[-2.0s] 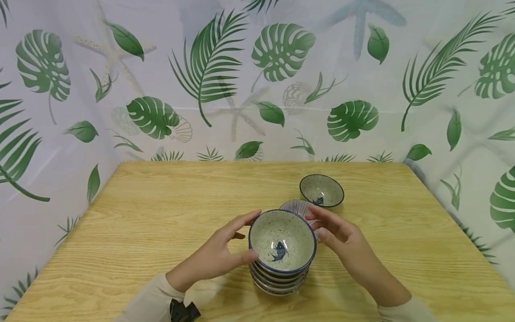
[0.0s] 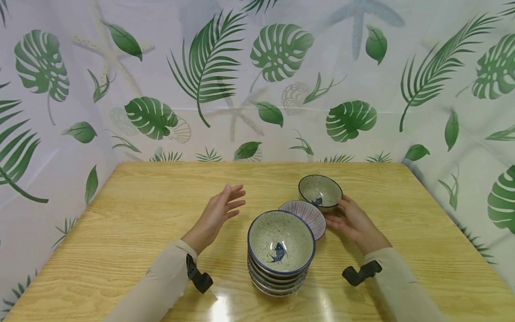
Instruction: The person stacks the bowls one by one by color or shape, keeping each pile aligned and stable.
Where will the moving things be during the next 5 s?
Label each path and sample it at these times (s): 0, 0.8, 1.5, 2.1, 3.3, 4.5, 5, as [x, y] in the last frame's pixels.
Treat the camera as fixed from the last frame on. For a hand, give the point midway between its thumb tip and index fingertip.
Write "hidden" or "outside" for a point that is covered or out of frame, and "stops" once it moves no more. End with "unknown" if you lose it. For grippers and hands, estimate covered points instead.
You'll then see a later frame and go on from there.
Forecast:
blue-rimmed bowl with fish design: [320, 192] [322, 192] [316, 180] [301, 176] [284, 180] [286, 186] [288, 195]
left hand: [247, 182] [244, 184] [245, 181] [252, 177] [267, 179] [269, 188] [270, 196]
right hand: [340, 193] [339, 193] [335, 180] [320, 175] [309, 173] [308, 188] [310, 193]

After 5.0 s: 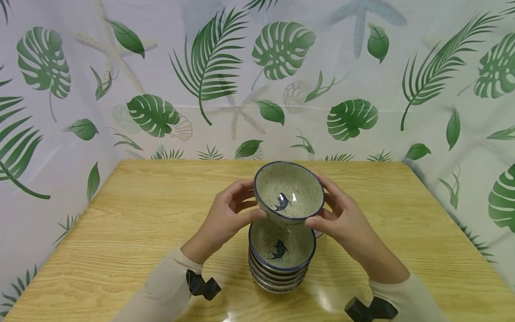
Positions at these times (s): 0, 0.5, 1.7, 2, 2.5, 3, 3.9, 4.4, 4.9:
blue-rimmed bowl with fish design: [289, 192] [287, 202] [287, 224] [286, 229] stops
left hand: [272, 194] [271, 197] [273, 215] [272, 219] [271, 222] [271, 223] [269, 221] [268, 220] [258, 201]
right hand: [311, 191] [311, 200] [309, 219] [307, 222] [306, 225] [307, 226] [313, 214] [327, 203] [329, 201]

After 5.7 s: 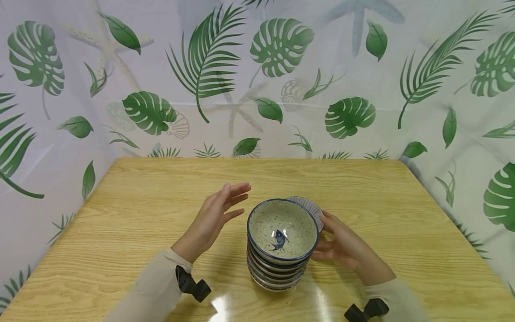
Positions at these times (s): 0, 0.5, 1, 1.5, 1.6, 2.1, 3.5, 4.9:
purple striped bowl: [310, 207] [313, 208] [308, 207] [306, 204] [305, 200] [312, 182] [299, 176] hidden
left hand: [250, 183] [251, 188] [253, 195] [252, 195] [253, 195] [257, 186] [274, 172] [281, 194]
right hand: [323, 208] [318, 215] [320, 215] [321, 210] [323, 205] [332, 180] [330, 170] [319, 199]

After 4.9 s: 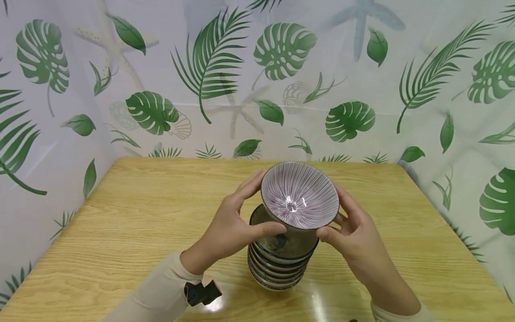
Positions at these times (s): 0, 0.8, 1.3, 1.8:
purple striped bowl: [299, 196] [292, 218] [289, 222] hidden
left hand: [284, 194] [279, 211] [277, 216] unknown
right hand: [321, 200] [316, 216] [311, 219] unknown

